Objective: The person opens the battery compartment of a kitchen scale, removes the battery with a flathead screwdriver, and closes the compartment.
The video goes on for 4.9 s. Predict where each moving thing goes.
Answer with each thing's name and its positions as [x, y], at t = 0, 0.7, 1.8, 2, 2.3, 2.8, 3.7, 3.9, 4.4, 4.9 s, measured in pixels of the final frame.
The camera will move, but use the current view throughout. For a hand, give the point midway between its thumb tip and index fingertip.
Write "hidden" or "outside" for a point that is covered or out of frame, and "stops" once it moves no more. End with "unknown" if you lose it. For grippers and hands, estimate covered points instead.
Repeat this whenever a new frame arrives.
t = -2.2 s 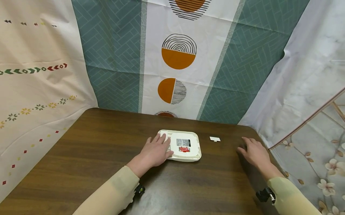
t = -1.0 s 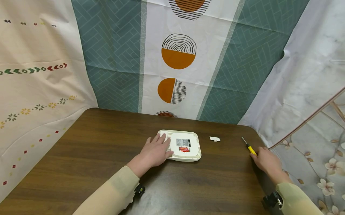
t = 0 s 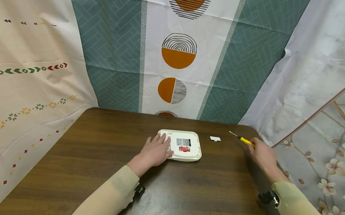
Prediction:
yellow-handled flathead screwdriver: [241, 139] [213, 134] [201, 136] [202, 137] [203, 140] [204, 141] stops
right hand: [249, 145] [220, 139] [206, 138] [208, 138] [210, 139] [210, 140] [207, 142] stops

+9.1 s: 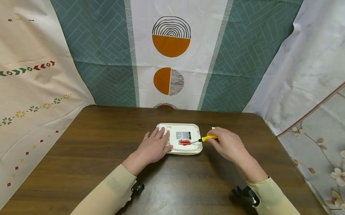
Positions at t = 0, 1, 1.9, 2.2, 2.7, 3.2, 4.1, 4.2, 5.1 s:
yellow-handled flathead screwdriver: [203, 139] [204, 139] [206, 140] [205, 140] [207, 140] [207, 144] [209, 144] [210, 144] [221, 140]
right hand: [206, 140] [207, 140] [208, 140] [207, 140] [209, 142] [211, 147] [212, 149] [212, 149] [223, 147]

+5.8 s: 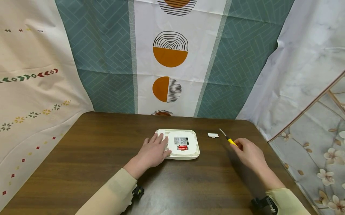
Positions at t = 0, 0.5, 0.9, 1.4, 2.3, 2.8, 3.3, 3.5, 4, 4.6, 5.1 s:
yellow-handled flathead screwdriver: [230, 140] [236, 139] [242, 140] [244, 142] [243, 144] [242, 144] [241, 143] stops
right hand: [232, 146] [238, 145] [244, 145] [249, 146] [249, 148] [249, 148] [248, 143] [246, 142] [237, 139] [224, 136] [212, 137]

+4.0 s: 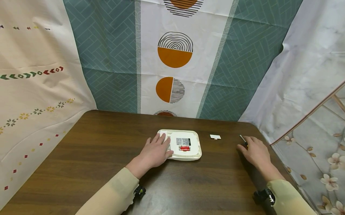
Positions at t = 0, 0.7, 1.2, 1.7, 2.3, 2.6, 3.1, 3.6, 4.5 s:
right hand: [240, 141] [226, 138] [215, 138] [205, 140] [195, 142] [191, 144] [189, 146] stops

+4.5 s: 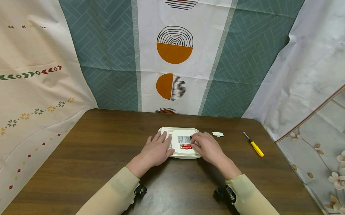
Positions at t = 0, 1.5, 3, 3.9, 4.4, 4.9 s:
red cylindrical battery: [187, 145] [186, 145] [188, 141] [197, 139] [204, 139] [212, 137]
right hand: [191, 146] [189, 145] [190, 144] [199, 143] [205, 143] [214, 142]

